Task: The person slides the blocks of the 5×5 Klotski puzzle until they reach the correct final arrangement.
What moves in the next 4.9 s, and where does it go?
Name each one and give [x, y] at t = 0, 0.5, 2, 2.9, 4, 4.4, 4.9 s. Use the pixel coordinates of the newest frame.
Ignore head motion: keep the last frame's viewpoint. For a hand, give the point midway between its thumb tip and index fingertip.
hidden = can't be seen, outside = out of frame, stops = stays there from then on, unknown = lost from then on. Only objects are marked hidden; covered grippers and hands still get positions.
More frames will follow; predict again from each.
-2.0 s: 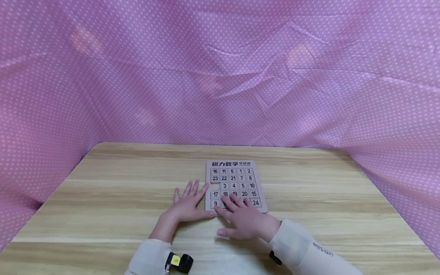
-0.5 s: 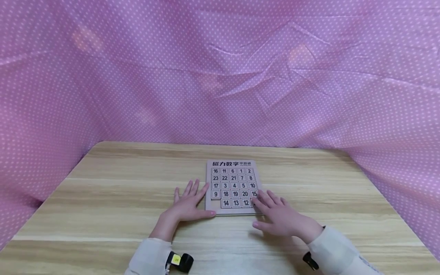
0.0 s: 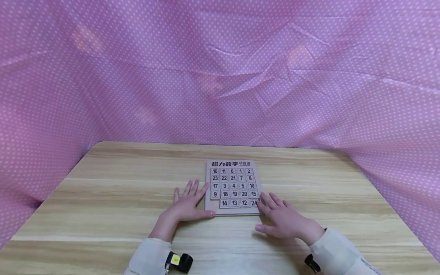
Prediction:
number tile 17: [215, 186] [215, 186] [215, 186] [215, 186] hidden hidden [226, 187]
number tile 5: [243, 186] [243, 186] [243, 186] hidden hidden hidden [253, 187]

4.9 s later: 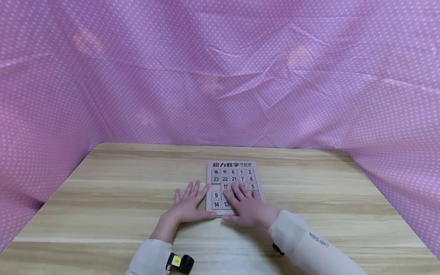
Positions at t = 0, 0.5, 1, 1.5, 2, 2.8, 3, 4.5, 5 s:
number tile 9: [216, 195] [216, 195] [216, 190] [216, 187] stops
number tile 14: [217, 204] [217, 201] [217, 199] [216, 196] stops
number tile 13: [226, 204] [226, 204] [226, 204] [226, 204] [226, 204] hidden hidden [216, 204] [216, 204]
number tile 12: [236, 204] [236, 204] [236, 204] [236, 204] [236, 204] hidden hidden [225, 204] [225, 204]
number tile 24: [246, 204] [246, 204] [246, 204] [246, 204] [246, 204] hidden hidden [235, 203] [235, 203]
number tile 15: hidden [257, 204] [257, 204] [257, 204] hidden hidden hidden [245, 203] [245, 203]

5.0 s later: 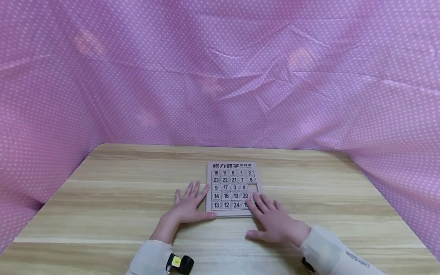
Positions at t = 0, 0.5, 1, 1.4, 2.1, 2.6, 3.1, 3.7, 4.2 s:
number tile 17: [225, 187] [225, 187] [225, 187] hidden hidden [235, 188] stops
number tile 9: [216, 187] [216, 187] [216, 187] hidden hidden [226, 188] stops
number tile 4: [243, 187] [243, 187] [243, 187] hidden hidden [253, 188] stops
right hand: [243, 215] [239, 211] [216, 200] unknown

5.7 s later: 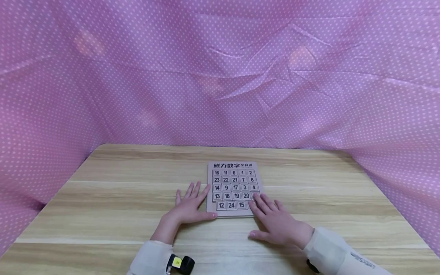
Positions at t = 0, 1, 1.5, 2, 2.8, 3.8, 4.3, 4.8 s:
number tile 14: [217, 187] [217, 187] [217, 187] [217, 187] [217, 187] [225, 189] stops
number tile 4: [254, 187] [254, 188] [255, 194] hidden hidden hidden hidden [256, 196]
right hand: [246, 216] [245, 199] [246, 202] [247, 209] [223, 200] [221, 201] [222, 203] [215, 220]

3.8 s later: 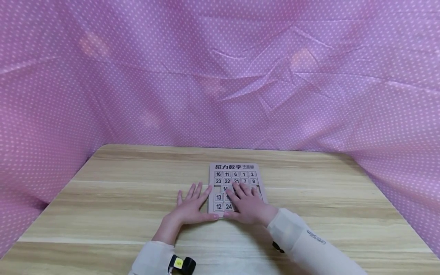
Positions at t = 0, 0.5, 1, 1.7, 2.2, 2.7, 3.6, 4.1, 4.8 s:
number tile 13: [219, 197] [219, 197] [219, 197] [218, 192] [218, 188] stops
number tile 12: [219, 207] [219, 207] [218, 205] [218, 200] stops
number tile 24: [229, 207] [229, 207] [229, 207] [229, 207] [229, 207] [229, 207] [225, 205] [222, 205] [218, 206]
number tile 15: [238, 205] [238, 205] [238, 205] [238, 205] [238, 205] [238, 205] [235, 205] [232, 206] [228, 206]
number tile 5: hidden hidden [258, 205] [258, 205] [258, 205] [257, 205] [255, 206] [252, 206] [248, 206]
right hand: [221, 200] [222, 202] [214, 219] unknown

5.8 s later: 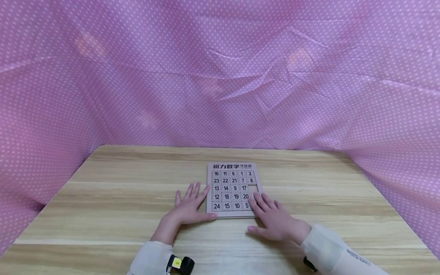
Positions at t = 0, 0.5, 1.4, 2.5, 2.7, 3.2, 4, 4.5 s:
number tile 13: [217, 188] [217, 188] hidden hidden [227, 189] stops

